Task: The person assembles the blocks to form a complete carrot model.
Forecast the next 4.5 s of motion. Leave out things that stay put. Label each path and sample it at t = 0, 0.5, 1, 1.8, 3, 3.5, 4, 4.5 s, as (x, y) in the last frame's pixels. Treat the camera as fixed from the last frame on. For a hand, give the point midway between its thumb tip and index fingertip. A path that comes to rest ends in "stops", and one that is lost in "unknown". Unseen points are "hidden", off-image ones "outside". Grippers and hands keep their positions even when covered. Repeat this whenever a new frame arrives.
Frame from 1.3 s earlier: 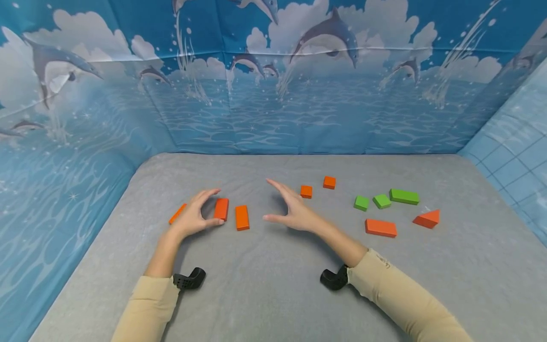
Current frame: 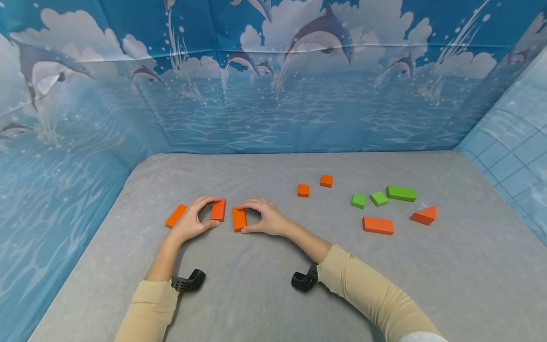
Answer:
orange rectangular block: (239, 219) (284, 208) (310, 212) stops
red-orange rectangular block: (218, 210) (218, 210) (218, 209) (263, 208) (297, 212) stops
right hand: (248, 219) (293, 210) (318, 213) stops

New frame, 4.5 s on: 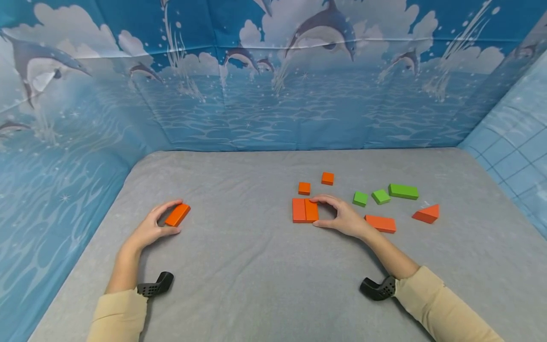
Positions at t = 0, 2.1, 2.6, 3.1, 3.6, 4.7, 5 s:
orange rectangular block: (178, 215) (284, 210) stops
left hand: (189, 215) (295, 210) (298, 210) (295, 204) (294, 204) unknown

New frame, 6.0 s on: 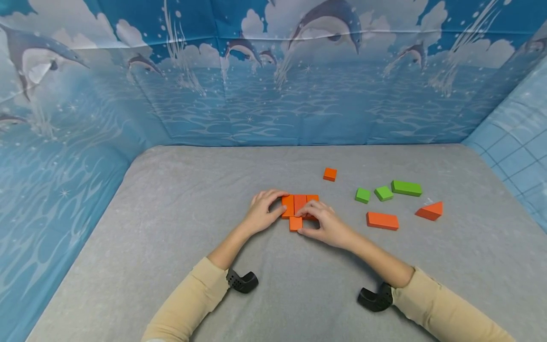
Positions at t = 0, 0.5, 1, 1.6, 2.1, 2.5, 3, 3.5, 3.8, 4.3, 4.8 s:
small orange square block: (330, 174) (330, 174) (330, 174) (330, 174) (329, 174) (325, 176) (311, 206) (310, 222) stops
right hand: (305, 224) (305, 224) (307, 221) (338, 172) (340, 174) (335, 176) (321, 206) (319, 224) (318, 226) (317, 226) (349, 212)

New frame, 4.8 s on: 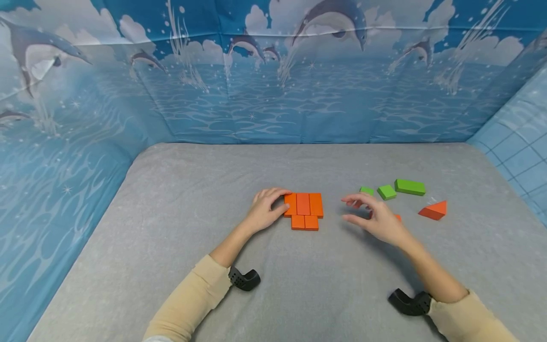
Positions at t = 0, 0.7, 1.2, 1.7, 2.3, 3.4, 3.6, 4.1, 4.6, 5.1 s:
red-orange rectangular block: (397, 219) (385, 219) (377, 218) (319, 236) (307, 238) stops
right hand: (352, 211) (401, 220) (392, 221) (335, 236) (322, 241) (318, 239) (318, 239) (348, 219) (428, 204) (442, 212)

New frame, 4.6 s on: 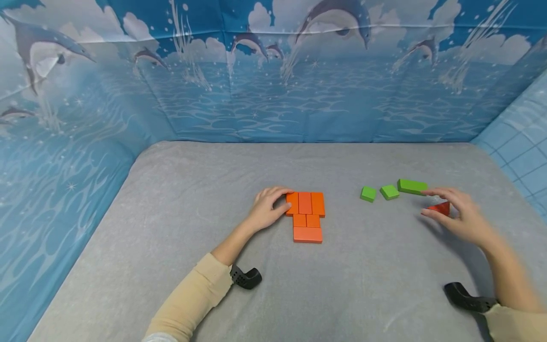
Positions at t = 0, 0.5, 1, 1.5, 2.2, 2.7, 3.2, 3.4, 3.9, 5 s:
red-orange triangular block: (439, 208) (438, 211) (411, 210) (342, 227) (308, 244) stops
left hand: (301, 198) (301, 198) (301, 198) (300, 198) (301, 198) (300, 198) (300, 197) (300, 202) (303, 210) unknown
right hand: (431, 204) (446, 212) (421, 212) (353, 231) (316, 249) (315, 249) (314, 249) (314, 249) (314, 249) (426, 185)

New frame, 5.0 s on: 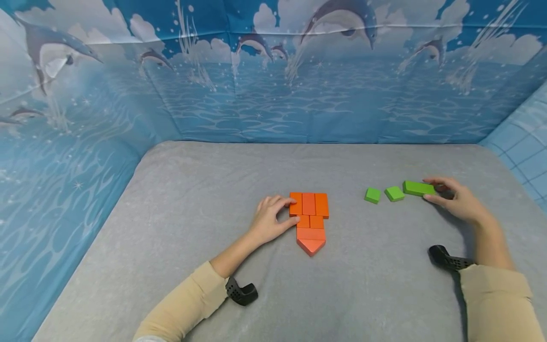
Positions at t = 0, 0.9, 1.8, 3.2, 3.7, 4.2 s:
green rectangular block: (419, 189) (352, 171) (308, 185) stops
right hand: (432, 187) (366, 172) (322, 182) (351, 171) (405, 186) (407, 191)

